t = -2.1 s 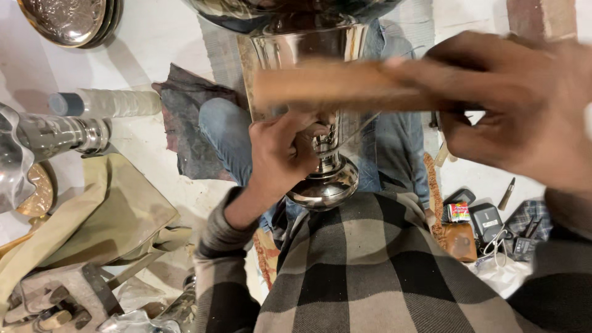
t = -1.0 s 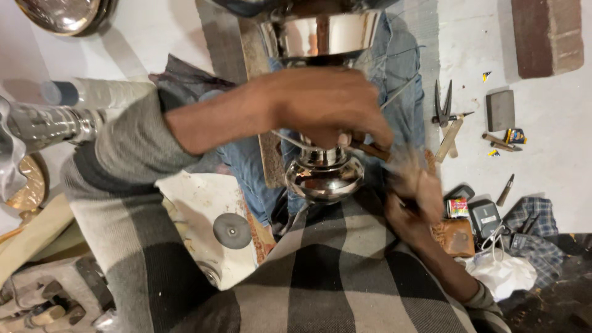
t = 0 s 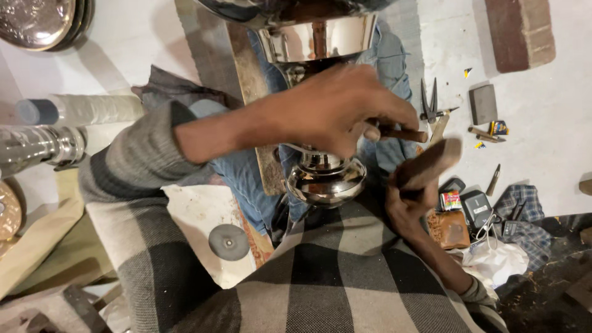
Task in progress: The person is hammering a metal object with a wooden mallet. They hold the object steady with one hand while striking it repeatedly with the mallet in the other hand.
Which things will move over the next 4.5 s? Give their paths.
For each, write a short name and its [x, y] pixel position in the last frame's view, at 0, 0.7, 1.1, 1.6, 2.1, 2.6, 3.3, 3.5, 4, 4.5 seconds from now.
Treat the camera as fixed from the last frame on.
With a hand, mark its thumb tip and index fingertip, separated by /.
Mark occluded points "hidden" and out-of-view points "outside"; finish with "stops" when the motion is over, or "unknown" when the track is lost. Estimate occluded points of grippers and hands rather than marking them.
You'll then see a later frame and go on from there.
wooden stick mallet: [427, 166] [427, 167] [413, 160] [420, 101] [423, 103] [424, 105] [328, 58] [319, 88] [470, 100] [414, 121]
small engraving chisel: [396, 133] [377, 140] [375, 134] [342, 110] [325, 114] [307, 118] [307, 123] [293, 117] [254, 100] [371, 66]
left hand: [377, 139]/[412, 134] [357, 126]/[393, 132] [348, 122]/[386, 124] [317, 137]/[341, 98] [322, 137]/[350, 96] [303, 127]/[308, 115] [305, 120]/[311, 115] [303, 129]/[303, 118] [271, 100]/[249, 77] [319, 67]/[369, 42]
right hand: [389, 176]/[406, 165] [391, 176]/[408, 172] [397, 177]/[414, 162] [420, 152]/[438, 108] [496, 134]/[468, 88] [416, 154]/[431, 114] [434, 84]/[360, 33] [431, 91]/[355, 56] [396, 113]/[437, 89] [394, 158]/[409, 134]

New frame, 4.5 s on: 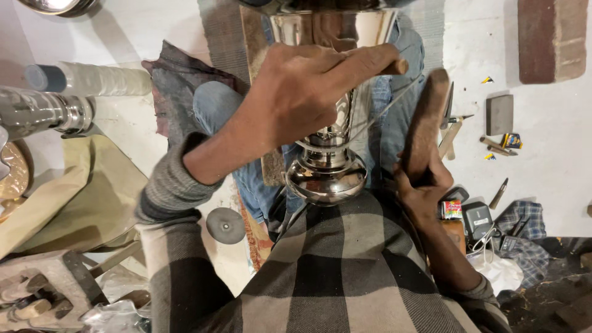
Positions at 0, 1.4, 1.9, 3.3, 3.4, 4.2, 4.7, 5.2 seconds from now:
wooden stick mallet: [426, 128] [399, 144] [459, 153] [411, 147] [461, 158] [433, 31] outside [442, 54]
small engraving chisel: [384, 70] [385, 122] [401, 106] [388, 121] [388, 116] [349, 63] [311, 61] [369, 58]
left hand: [330, 65]/[384, 45] [355, 81]/[398, 107] [364, 60]/[411, 80] [371, 88]/[401, 103] [364, 83]/[394, 97] [311, 91]/[344, 50] [304, 67]/[308, 53] [325, 86]/[361, 41]
right hand: [399, 164]/[418, 141] [389, 154]/[395, 153] [400, 162]/[422, 156] [408, 153]/[412, 155] [415, 153]/[426, 153] [496, 112]/[516, 20] [478, 72]/outside [421, 130]/[441, 72]

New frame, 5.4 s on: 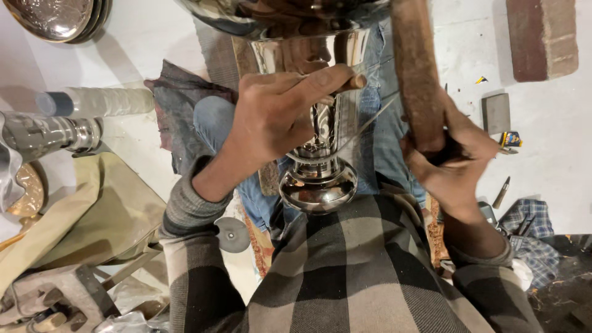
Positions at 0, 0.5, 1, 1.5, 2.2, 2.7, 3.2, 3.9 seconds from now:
wooden stick mallet: [418, 74] [413, 99] [412, 133] [443, 183] [449, 152] [450, 57] [323, 54] [462, 55]
small engraving chisel: [348, 85] [350, 90] [366, 105] [358, 135] [352, 120] [313, 90] [324, 87] [340, 83]
left hand: [304, 103]/[337, 63] [310, 100]/[356, 69] [312, 94]/[366, 88] [327, 99]/[371, 122] [313, 92]/[352, 104] [283, 105]/[306, 76] [288, 92]/[295, 86] [300, 105]/[333, 67]
right hand: [417, 145]/[437, 94] [438, 158]/[452, 112] [417, 180]/[440, 148] [399, 181]/[413, 175] [415, 181]/[437, 156] [487, 127]/[484, 89] [429, 99]/[384, 32] [447, 115]/[466, 49]

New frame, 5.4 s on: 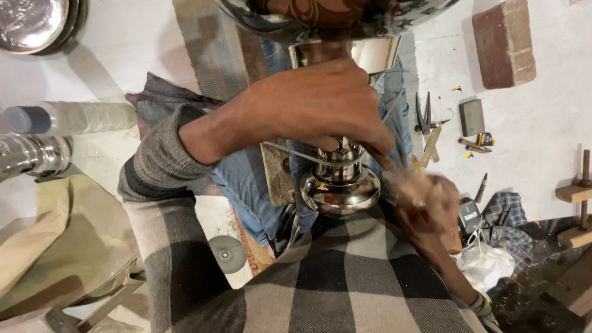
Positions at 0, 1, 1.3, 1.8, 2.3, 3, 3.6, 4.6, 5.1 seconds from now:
wooden stick mallet: [412, 190] [435, 97] [471, 61] [432, 90] [435, 98] [437, 103] [440, 131] [412, 115] [432, 85]
small engraving chisel: [377, 155] [348, 107] [361, 92] [351, 107] [371, 101] [362, 106] [353, 101] [356, 80] [363, 83]
left hand: [355, 132]/[390, 147] [333, 107]/[372, 92] [329, 116]/[356, 82] [327, 107]/[372, 80] [327, 108]/[370, 85] [329, 95]/[368, 90] [347, 103]/[361, 81] [326, 84]/[362, 61] [329, 88]/[368, 68]
right hand: [419, 189]/[436, 189] [500, 150]/[506, 95] [469, 122]/[494, 56] [500, 130]/[504, 80] [478, 152]/[483, 95] [484, 151]/[497, 117] [409, 167]/[437, 151] [403, 164]/[424, 123] [440, 143]/[461, 98]

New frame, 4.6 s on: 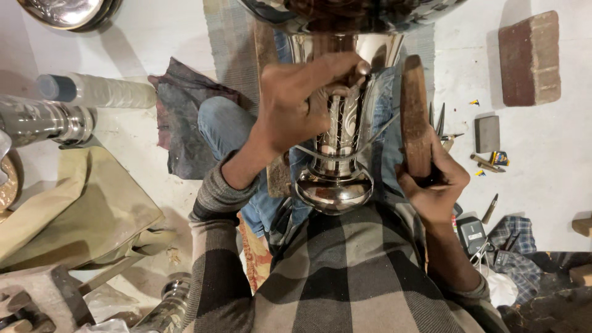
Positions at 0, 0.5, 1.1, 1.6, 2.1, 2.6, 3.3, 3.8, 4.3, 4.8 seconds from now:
wooden stick mallet: [415, 120] [433, 89] [521, 107] [475, 138] [473, 177] [430, 151] [434, 165] [423, 148] [429, 128] [516, 34]
small engraving chisel: [353, 76] [360, 79] [369, 92] [378, 101] [380, 120] [386, 101] [390, 122] [389, 116] [366, 99] [341, 78]
left hand: [324, 77]/[359, 56] [328, 83]/[365, 64] [334, 80]/[380, 74] [339, 85]/[383, 89] [352, 94]/[386, 110] [354, 74]/[391, 84] [376, 99]/[401, 104] [363, 87]/[392, 100] [339, 80]/[381, 86] [319, 81]/[342, 67]
right hand: [401, 169]/[426, 129] [437, 150]/[460, 105] [467, 146]/[507, 131] [438, 170]/[467, 153] [429, 181]/[447, 168] [403, 185]/[428, 163] [416, 175]/[441, 159] [428, 170]/[456, 165] [462, 158]/[486, 140] [481, 87]/[480, 58]

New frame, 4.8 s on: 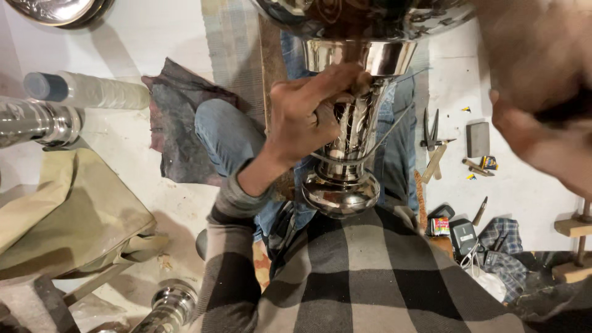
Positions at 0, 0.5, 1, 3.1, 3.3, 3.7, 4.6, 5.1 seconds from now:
wooden stick mallet: [523, 51] [366, 50] [477, 124] hidden [532, 40] [435, 110] [326, 64] [347, 41]
small engraving chisel: [355, 87] [330, 87] hidden [289, 137] [294, 118] [332, 106] [329, 107] [348, 109]
large shiny engraved metal vase: [359, 57] [359, 57] [359, 57] hidden [362, 82] stops
left hand: [332, 89]/[357, 77] [326, 88]/[328, 71] [476, 313]/[517, 301] [295, 139]/[282, 118] [307, 128]/[291, 100] [341, 106]/[340, 95] [323, 114]/[325, 95] [336, 108]/[352, 96]
right hand: [488, 99]/[488, 72] [463, 77]/[427, 25] [399, 148]/[430, 123] unknown

